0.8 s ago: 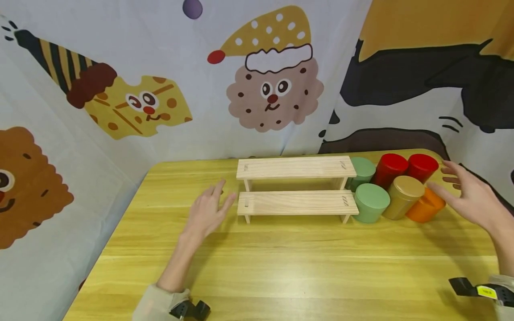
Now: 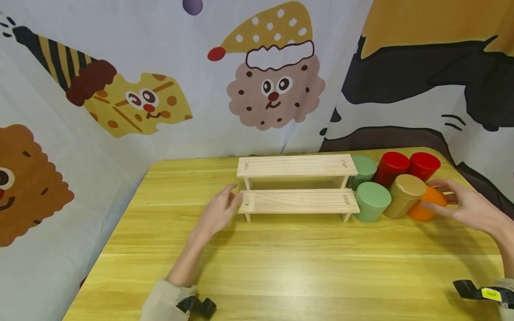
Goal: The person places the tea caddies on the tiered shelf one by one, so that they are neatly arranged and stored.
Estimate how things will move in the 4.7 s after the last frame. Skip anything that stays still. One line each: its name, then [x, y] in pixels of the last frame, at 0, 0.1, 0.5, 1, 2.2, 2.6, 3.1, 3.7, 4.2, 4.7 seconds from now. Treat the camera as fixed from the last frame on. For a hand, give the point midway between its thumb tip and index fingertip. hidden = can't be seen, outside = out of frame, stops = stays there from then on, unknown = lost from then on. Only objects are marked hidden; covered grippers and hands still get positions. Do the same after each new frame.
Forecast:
orange tea caddy: [426, 204] [426, 204] [428, 204] [432, 197] [464, 170] [442, 167] [403, 168] [365, 173] [337, 180] [317, 184]
right hand: [431, 195] [430, 196] [429, 198] [435, 190] [474, 157] [452, 155] [407, 160] [367, 169] [339, 176] [317, 180]

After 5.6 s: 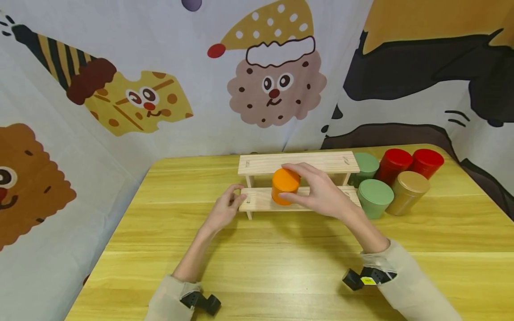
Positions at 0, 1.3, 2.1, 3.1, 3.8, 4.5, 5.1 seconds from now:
orange tea caddy: [285, 186] [263, 190] stops
right hand: [283, 182] [259, 186] [258, 183] [275, 178] [295, 172] [320, 170] [349, 167]

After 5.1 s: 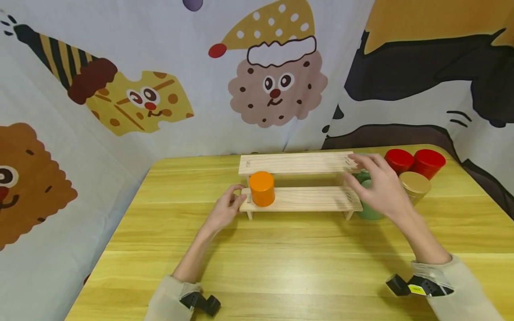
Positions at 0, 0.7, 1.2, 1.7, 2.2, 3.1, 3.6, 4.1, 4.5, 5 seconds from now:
gold tea caddy: [413, 188] [413, 188] [413, 188] [408, 193] [411, 192] [424, 176] [408, 176] [382, 177] [356, 179] [335, 181]
right hand: [350, 167] [395, 169] [408, 177] [405, 182] [407, 181] [432, 165] [413, 166] [384, 170] [358, 172] [336, 174]

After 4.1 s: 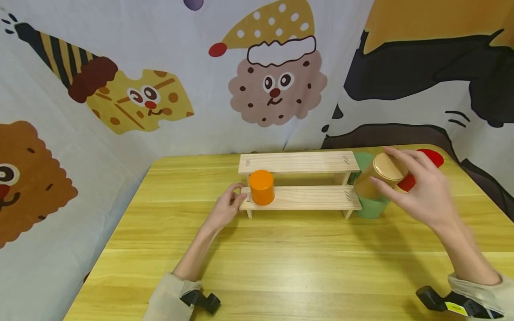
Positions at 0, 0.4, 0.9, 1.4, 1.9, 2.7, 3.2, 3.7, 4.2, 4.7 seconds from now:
gold tea caddy: [380, 177] [355, 178] [334, 180] [320, 179] [308, 177] [297, 180] stops
right hand: [383, 169] [357, 171] [335, 173] [319, 170] [306, 170] [292, 170] [290, 170] [288, 169] [295, 166] [314, 162]

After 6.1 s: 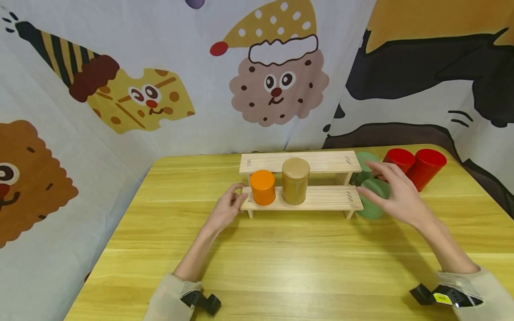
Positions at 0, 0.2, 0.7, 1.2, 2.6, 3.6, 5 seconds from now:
wide green tea caddy: [373, 199] [373, 199] [375, 198] [376, 199] [376, 188] [346, 188] [329, 187]
right hand: [364, 177] [369, 181] [372, 191] [372, 193] [375, 183] [344, 184] [325, 182]

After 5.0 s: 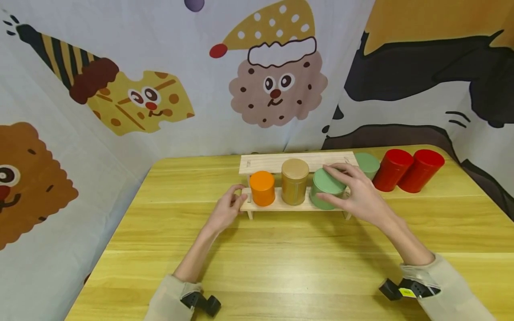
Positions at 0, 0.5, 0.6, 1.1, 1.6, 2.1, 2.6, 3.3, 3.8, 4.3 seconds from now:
right hand: [324, 182] [324, 182] [326, 180] [343, 169] [364, 158] [398, 147] [428, 141] [439, 149] [429, 156] [431, 157]

